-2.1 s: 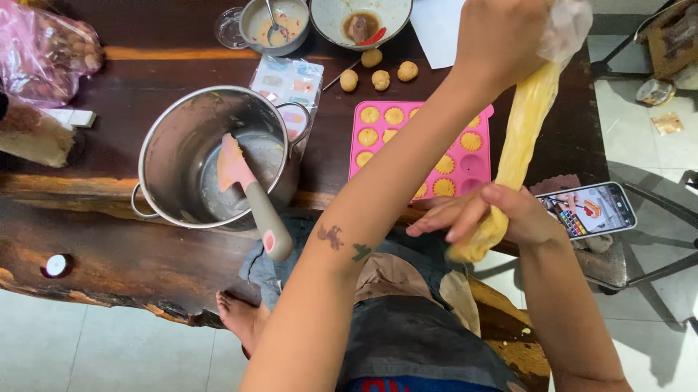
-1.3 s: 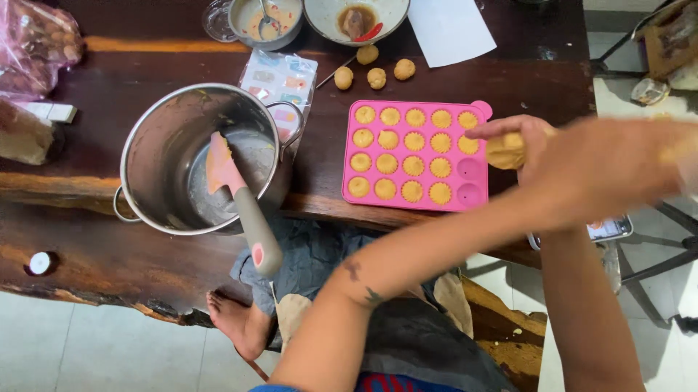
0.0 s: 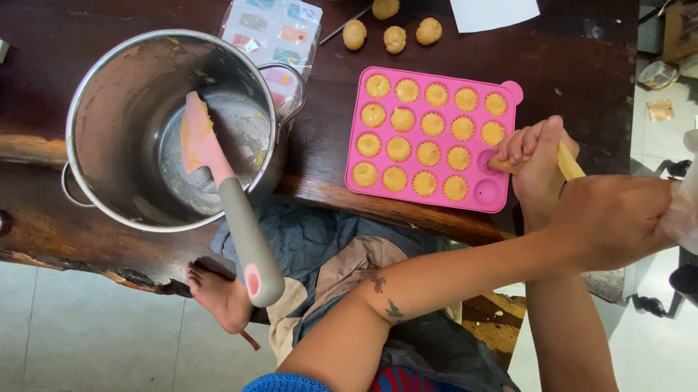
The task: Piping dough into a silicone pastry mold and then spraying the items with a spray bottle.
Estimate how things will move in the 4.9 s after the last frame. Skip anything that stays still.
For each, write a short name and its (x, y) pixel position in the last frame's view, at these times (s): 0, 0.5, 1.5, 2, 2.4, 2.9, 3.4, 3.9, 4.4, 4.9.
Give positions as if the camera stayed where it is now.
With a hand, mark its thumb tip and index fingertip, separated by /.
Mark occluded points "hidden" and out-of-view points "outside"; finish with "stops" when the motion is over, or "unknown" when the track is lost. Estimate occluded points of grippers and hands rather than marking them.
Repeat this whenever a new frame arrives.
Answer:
plastic piping bag of yellow dough: (569, 164) (567, 163) (568, 163) (568, 163) (579, 168) (577, 199) (570, 176) (558, 172) stops
left hand: (692, 220)/(647, 221) (691, 222)/(649, 217) (684, 228)/(645, 216) (682, 228)/(644, 217) (695, 240)/(655, 228) outside/(664, 244) outside/(658, 242) (679, 234)/(652, 234) (671, 234)/(645, 227) (671, 236)/(648, 226)
right hand: (559, 118)/(532, 149) (556, 113)/(531, 148) (558, 110)/(531, 146) (557, 112)/(531, 148) (569, 115)/(536, 150) (554, 149)/(523, 161) (553, 119)/(522, 141) (545, 126)/(521, 153) stops

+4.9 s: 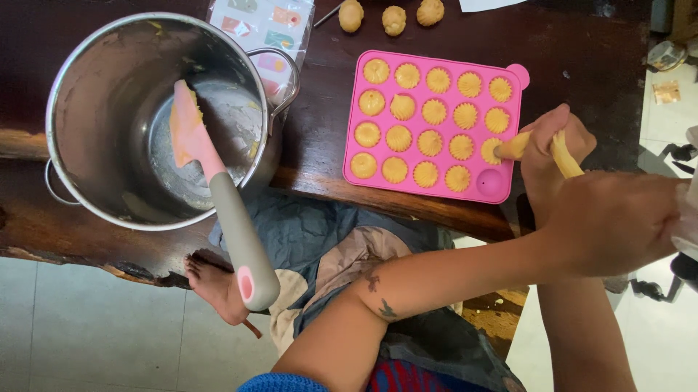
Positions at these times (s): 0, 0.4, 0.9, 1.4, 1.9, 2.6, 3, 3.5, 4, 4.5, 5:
plastic piping bag of yellow dough: (566, 161) (567, 162) (572, 166) (572, 161) (573, 162) (579, 192) (565, 198) (559, 200) stops
left hand: (689, 225)/(663, 215) (692, 228)/(672, 225) outside/(675, 232) (691, 229)/(663, 221) (688, 235)/(670, 231) (684, 262)/(666, 258) (693, 280)/(672, 280) (692, 291)/(651, 292) (685, 288)/(645, 289) (688, 299)/(643, 296) (682, 294)/(637, 296)
right hand: (553, 109)/(531, 141) (552, 108)/(531, 141) (553, 111)/(535, 145) (562, 105)/(537, 137) (559, 105)/(528, 137) (560, 135)/(521, 146) (541, 142)/(507, 157) (533, 145)/(513, 137) (492, 170)/(516, 147) (522, 151)/(514, 164) (532, 145)/(520, 167)

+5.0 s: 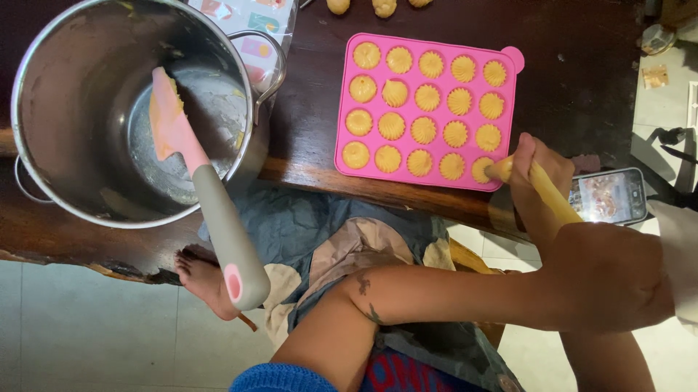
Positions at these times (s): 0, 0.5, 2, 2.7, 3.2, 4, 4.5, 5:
plastic piping bag of yellow dough: (551, 196) (551, 196) (558, 167) (490, 136) (443, 120) (420, 127) (412, 125) (437, 84)
left hand: (672, 284)/(629, 287) (672, 282)/(629, 287) (507, 218)/(493, 219) (447, 208)/(438, 208) (425, 201)/(418, 201) (510, 191)/(491, 191) (557, 182)/(529, 183) (513, 168)/(484, 89)
right hand: (523, 137)/(512, 160) (524, 136)/(518, 162) (552, 169)/(561, 167) (439, 96)/(450, 122) (375, 78)/(394, 105) (361, 90)/(386, 113) (360, 88)/(382, 109) (387, 82)/(398, 98)

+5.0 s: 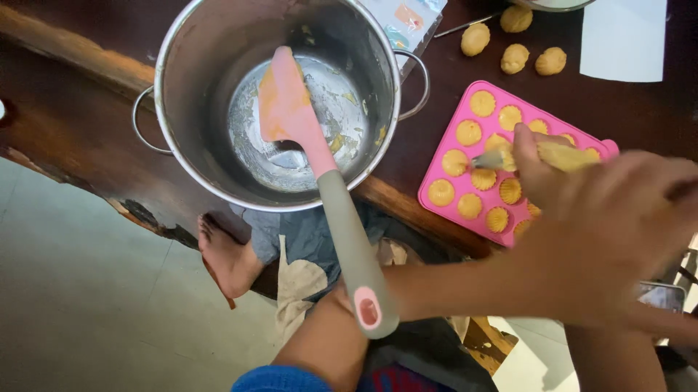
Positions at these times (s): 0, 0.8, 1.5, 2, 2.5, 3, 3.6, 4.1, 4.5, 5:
plastic piping bag of yellow dough: (562, 157) (643, 149) (677, 134) (669, 149) (659, 153) (629, 210) (602, 212) (566, 220) (635, 218) (684, 188)
left hand: (689, 286)/(686, 204) (508, 171)/(510, 136) (519, 172)/(513, 140) (509, 177)/(503, 121) (485, 179)/(485, 149) (452, 214)/(459, 182) (452, 207)/(457, 179) (456, 210)/(464, 181) (484, 214)/(490, 180) (506, 225)/(509, 192)
right hand: (511, 138)/(510, 154) (529, 129)/(531, 123) (522, 131)/(539, 136) (533, 157)/(540, 139) (514, 166)/(521, 152) (482, 199)/(485, 190) (465, 200)/(472, 189) (455, 197)/(469, 183) (489, 199)/(504, 189) (536, 203)/(546, 190)

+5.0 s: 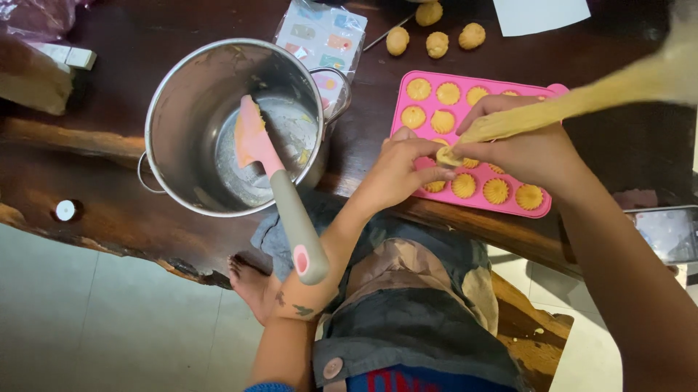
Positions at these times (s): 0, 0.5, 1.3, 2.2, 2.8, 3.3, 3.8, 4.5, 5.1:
plastic piping bag of yellow dough: (578, 102) (585, 129) outside (521, 9) (505, 37) (504, 46) (536, 10) outside outside
left hand: (450, 181)/(449, 153) (458, 180)/(450, 165) (434, 72)/(430, 47) (425, 70)/(419, 49) (417, 69)/(415, 50) (417, 69)/(414, 48) (425, 62)/(419, 30) (427, 68)/(422, 41) (424, 64)/(422, 40)
right hand: (458, 152)/(465, 140) (461, 165)/(468, 161) (437, 59)/(443, 48) (423, 49)/(429, 37) (415, 65)/(420, 47) (417, 57)/(422, 46) (427, 45)/(432, 33) (430, 33)/(441, 27) (418, 42)/(428, 37)

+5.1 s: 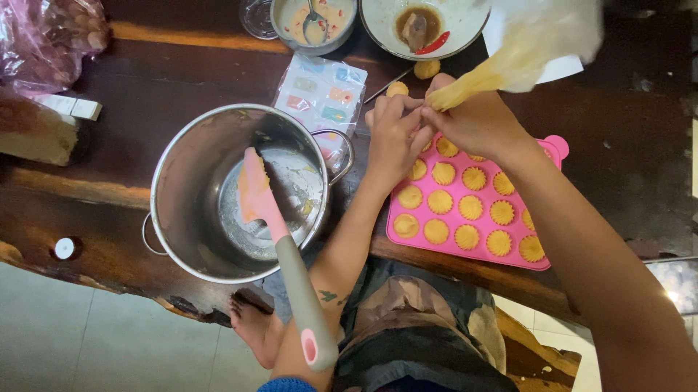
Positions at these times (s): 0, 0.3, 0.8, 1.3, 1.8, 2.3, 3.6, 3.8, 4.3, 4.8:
plastic piping bag of yellow dough: (499, 70) (527, 63) (527, 72) (507, 93) (510, 80) (472, 85) (420, 82) (453, 84) (460, 86) (435, 88)
left hand: (430, 130)/(429, 108) (436, 130)/(430, 103) (435, 138)/(432, 127) (425, 148)/(424, 141) (430, 168)/(428, 135) (428, 170)/(427, 144) (427, 166)/(429, 137) stops
right hand: (425, 112)/(435, 108) (430, 112)/(441, 107) (437, 124)/(444, 121) (430, 142)/(436, 141) (433, 147)/(436, 136) (427, 151)/(444, 135) (430, 145)/(430, 127) (438, 141)/(437, 112) (432, 145)/(436, 132) (436, 154)/(435, 127)

